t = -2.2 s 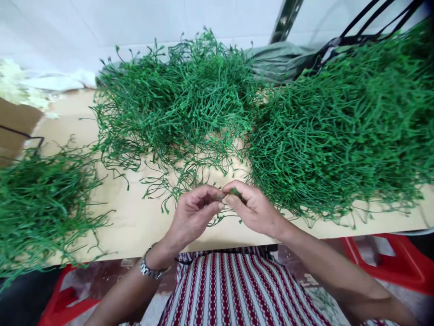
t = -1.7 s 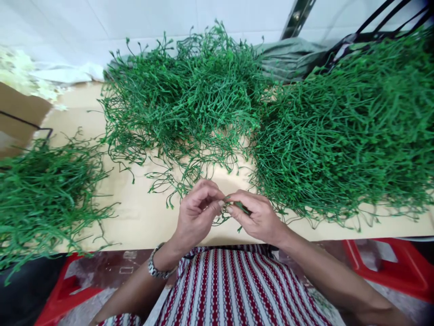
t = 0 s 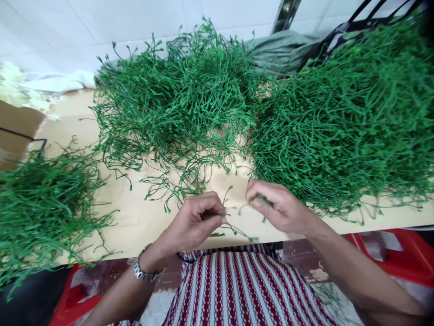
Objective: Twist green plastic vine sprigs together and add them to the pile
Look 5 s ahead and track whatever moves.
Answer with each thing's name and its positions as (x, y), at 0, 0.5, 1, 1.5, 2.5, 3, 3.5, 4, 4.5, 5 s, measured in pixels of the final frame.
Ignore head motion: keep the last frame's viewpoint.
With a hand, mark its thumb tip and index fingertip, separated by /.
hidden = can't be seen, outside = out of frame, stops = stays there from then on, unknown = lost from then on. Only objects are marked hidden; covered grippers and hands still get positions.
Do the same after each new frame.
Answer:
green plastic vine sprig: (225, 219) (225, 214) (225, 208) (217, 215) (209, 200) (195, 199) (203, 192) (216, 187) (207, 201) (206, 206)
small bunch of green plastic sprigs: (259, 198) (236, 197) (236, 205) (232, 207) outside hidden hidden hidden hidden hidden
left hand: (227, 218)/(226, 226) (227, 202)/(226, 208) (225, 200)/(223, 203) (219, 191)/(209, 196) (204, 182)/(196, 183) (191, 169)/(183, 173) (209, 164)/(202, 169) (216, 185)/(219, 172) (212, 205)/(207, 208) (212, 215)/(205, 220)
right hand: (247, 207)/(247, 214) (226, 202)/(223, 200) (223, 206)/(230, 214) (220, 208)/(223, 218) (409, 89)/(388, 74) unknown

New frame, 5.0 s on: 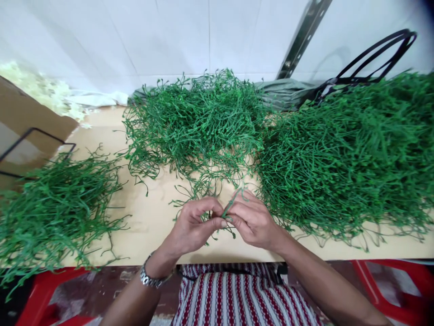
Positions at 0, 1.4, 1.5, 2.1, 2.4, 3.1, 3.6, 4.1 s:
green plastic vine sprig: (224, 214) (220, 219) (221, 216) (219, 222) (217, 225) (216, 208) stops
left hand: (230, 222)/(223, 225) (221, 223)/(214, 229) (222, 221)/(218, 226) (224, 226)/(219, 231) (217, 221)/(213, 232) (226, 201)/(217, 205) (225, 198)/(216, 198) (223, 196)/(214, 198)
right hand: (229, 216)/(228, 223) (234, 198)/(241, 208) (228, 207)/(235, 216) (218, 231)/(223, 232) (222, 225)/(235, 235) (219, 207)/(218, 211) (219, 212)/(218, 208) (222, 209)/(218, 198)

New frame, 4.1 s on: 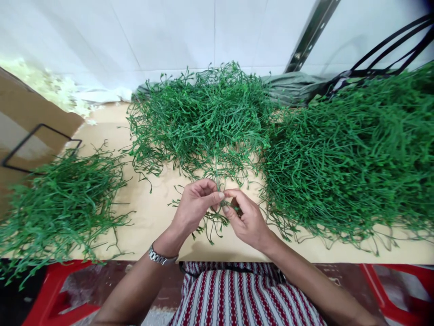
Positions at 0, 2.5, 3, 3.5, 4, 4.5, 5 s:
green plastic vine sprig: (217, 206) (181, 208) hidden hidden hidden hidden hidden
green plastic vine sprig: hidden hidden (192, 218) (199, 212) (190, 223) (197, 225) (204, 222)
left hand: (227, 195)/(218, 196) (190, 174)/(200, 183) unknown

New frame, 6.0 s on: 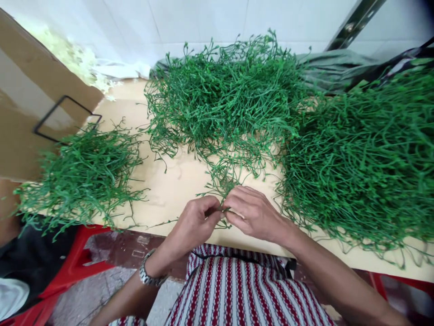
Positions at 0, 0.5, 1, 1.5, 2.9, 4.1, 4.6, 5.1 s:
green plastic vine sprig: (223, 212) (223, 216) (225, 211) (225, 210) (235, 216) (236, 209) (230, 197) (238, 192)
small bunch of green plastic sprigs: hidden hidden hidden (237, 212) (241, 211) (287, 214) hidden hidden
left hand: (220, 214)/(218, 221) (226, 214)/(221, 220) (228, 218)/(227, 222) (225, 211)/(228, 221) (235, 217)/(223, 228) (236, 217)/(233, 222) (233, 192)/(233, 192) (241, 190)/(236, 189)
right hand: (227, 211)/(226, 213) (227, 217)/(222, 212) (231, 211)/(227, 211) (230, 211)/(226, 214) (233, 230)/(235, 223) (297, 234)/(286, 239) unknown

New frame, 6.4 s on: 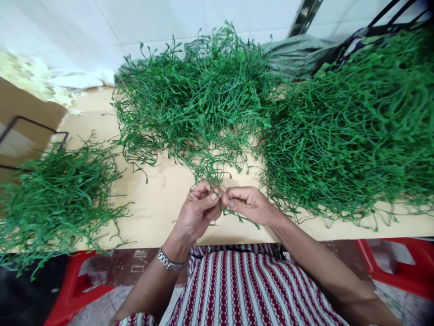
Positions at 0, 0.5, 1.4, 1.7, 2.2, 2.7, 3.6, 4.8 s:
green plastic vine sprig: (222, 201) (224, 197) (224, 198) (225, 207) (225, 222) (216, 206) (228, 200) (229, 189)
small bunch of green plastic sprigs: hidden hidden hidden hidden (234, 227) (271, 181) (240, 205) (245, 196)
left hand: (222, 196)/(217, 196) (226, 198)/(222, 205) (233, 204)/(225, 205) (236, 220)/(216, 227) (233, 233)/(220, 236) (226, 205)/(214, 214) (220, 186)/(227, 198) (244, 195)/(242, 189)
right hand: (223, 205)/(223, 211) (233, 202)/(228, 211) (230, 199)/(232, 204) (231, 215)/(233, 225) (233, 230)/(239, 240) (274, 173)/(265, 180) (229, 208)/(230, 210) (247, 195)/(232, 175)

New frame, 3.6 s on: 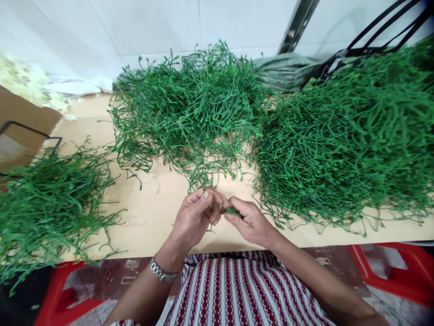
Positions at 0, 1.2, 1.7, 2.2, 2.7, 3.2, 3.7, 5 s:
green plastic vine sprig: (221, 207) (223, 196) (224, 197) (229, 198) (231, 199) (236, 207) (222, 201) (255, 178)
small bunch of green plastic sprigs: (233, 212) (238, 203) (239, 202) (244, 200) (248, 200) (255, 210) (252, 210) (273, 188)
left hand: (213, 193)/(220, 205) (237, 202)/(236, 196) (230, 200)/(236, 206) (230, 202)/(231, 207) (234, 207)/(231, 211) (248, 229)/(231, 232) (235, 210)/(222, 215) (266, 182)/(264, 183)
right hand: (223, 215)/(223, 217) (240, 202)/(226, 182) (236, 201)/(222, 189) (239, 200)/(232, 202) (241, 200)/(236, 205) (245, 218)/(240, 230) (245, 212)/(241, 222) (264, 188)/(260, 192)

